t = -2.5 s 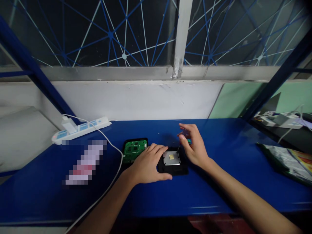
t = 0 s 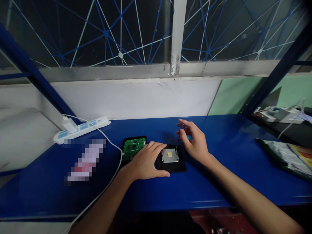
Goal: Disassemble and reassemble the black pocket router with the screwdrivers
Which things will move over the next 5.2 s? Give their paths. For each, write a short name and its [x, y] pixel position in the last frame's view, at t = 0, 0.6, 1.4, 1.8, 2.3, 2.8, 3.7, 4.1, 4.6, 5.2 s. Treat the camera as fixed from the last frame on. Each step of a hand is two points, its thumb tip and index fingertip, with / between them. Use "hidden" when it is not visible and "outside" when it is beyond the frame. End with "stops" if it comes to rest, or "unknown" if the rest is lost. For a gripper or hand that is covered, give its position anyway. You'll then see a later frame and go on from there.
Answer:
small purple-handled screwdriver: [180, 136] [180, 136] [181, 136] [178, 132] [175, 133] [182, 135] [180, 144] stops
left hand: [169, 177]/[168, 147] [169, 177]/[168, 147] [169, 177]/[169, 145] [169, 182]/[169, 148] [177, 162]/[172, 144] [169, 152]/[167, 139] [169, 183]/[167, 148] [169, 181]/[166, 148] stops
right hand: [182, 131]/[178, 121] [178, 133]/[175, 125] [185, 129]/[181, 121] [185, 128]/[183, 121] [182, 128]/[180, 123] [183, 130]/[183, 121] [179, 135]/[178, 131] [180, 138]/[178, 135] [178, 141]/[176, 136] [183, 138]/[174, 137]

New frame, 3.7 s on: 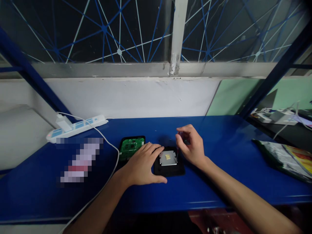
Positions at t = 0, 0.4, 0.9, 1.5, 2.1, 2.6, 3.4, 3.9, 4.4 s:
right hand: [178, 135]/[177, 130] [179, 138]/[177, 135] [177, 142]/[175, 137] [182, 138]/[173, 137] [182, 141]/[172, 140] [181, 138]/[175, 131] [180, 141]/[172, 137] [178, 139]/[172, 133] [172, 141]/[171, 136]

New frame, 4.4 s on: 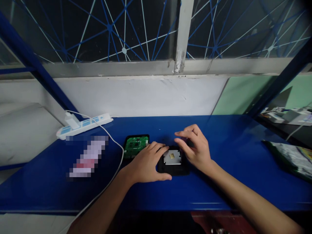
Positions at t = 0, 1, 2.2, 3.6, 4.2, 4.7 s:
small purple-handled screwdriver: [183, 146] [183, 146] [183, 146] [181, 131] [188, 129] [182, 139]
left hand: [171, 179]/[171, 149] [171, 179]/[171, 149] [172, 180]/[171, 149] [178, 156]/[174, 143] [169, 151]/[168, 138] [170, 186]/[169, 150]
right hand: [176, 140]/[176, 135] [184, 137]/[179, 135] [178, 139]/[175, 129] [187, 125]/[186, 122] [191, 124]/[191, 119] [182, 134]/[183, 128]

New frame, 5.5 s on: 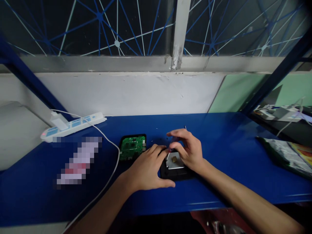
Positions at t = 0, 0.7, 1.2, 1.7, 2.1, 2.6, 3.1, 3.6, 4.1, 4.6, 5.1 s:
right hand: [169, 145]/[171, 136] [170, 142]/[165, 135] [165, 139]/[165, 136] [164, 141]/[162, 137] [162, 148]/[162, 142] [165, 145]/[161, 135] [164, 144]/[163, 133] [164, 145]/[164, 137] [164, 146]/[162, 136] [171, 143]/[162, 135] [173, 144]/[162, 136]

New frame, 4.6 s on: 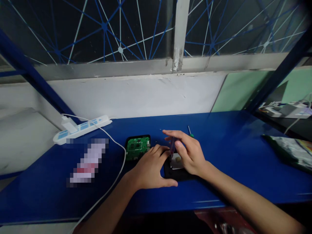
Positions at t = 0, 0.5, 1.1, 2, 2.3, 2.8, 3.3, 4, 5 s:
small purple-handled screwdriver: [173, 146] [172, 146] [171, 146] [170, 145] [170, 146] [170, 146] [170, 146] [172, 145] [186, 124]
left hand: [177, 187]/[176, 154] [176, 186]/[177, 153] [176, 186]/[176, 153] [176, 186]/[173, 157] [176, 186]/[175, 154] [177, 186]/[175, 153] [176, 186]/[176, 153] [176, 186]/[175, 153] [184, 158]/[179, 143]
right hand: [174, 142]/[166, 134] [176, 142]/[165, 135] [175, 142]/[167, 132] [167, 148]/[165, 137] [171, 145]/[166, 135] [171, 145]/[165, 136] [171, 144]/[167, 137] [177, 140]/[173, 129] [187, 121]/[188, 114]

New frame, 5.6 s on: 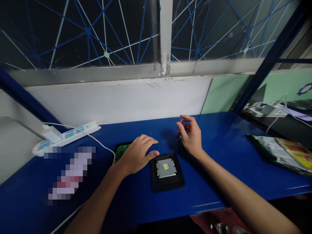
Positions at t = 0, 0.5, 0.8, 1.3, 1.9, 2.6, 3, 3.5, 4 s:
small purple-handled screwdriver: [179, 129] [179, 138] [179, 154] [185, 161] [185, 161] hidden hidden hidden hidden
silver metal plate with yellow pad: [166, 168] [166, 168] [166, 168] [166, 168] [163, 160] [158, 153] [160, 151] [160, 149] [160, 148]
left hand: [160, 153]/[159, 144] [167, 179]/[166, 159] [168, 182]/[166, 163] [166, 178]/[164, 166] [163, 169]/[163, 155] [157, 160]/[158, 146] [159, 158]/[158, 144] [158, 155]/[156, 142] [158, 155]/[156, 142]
right hand: [178, 124]/[180, 117] [172, 128]/[171, 122] [170, 136]/[170, 133] [175, 141]/[174, 136] [164, 140]/[162, 136] [162, 164]/[158, 145] [163, 160]/[160, 143] [164, 157]/[161, 141] [165, 155]/[162, 141]

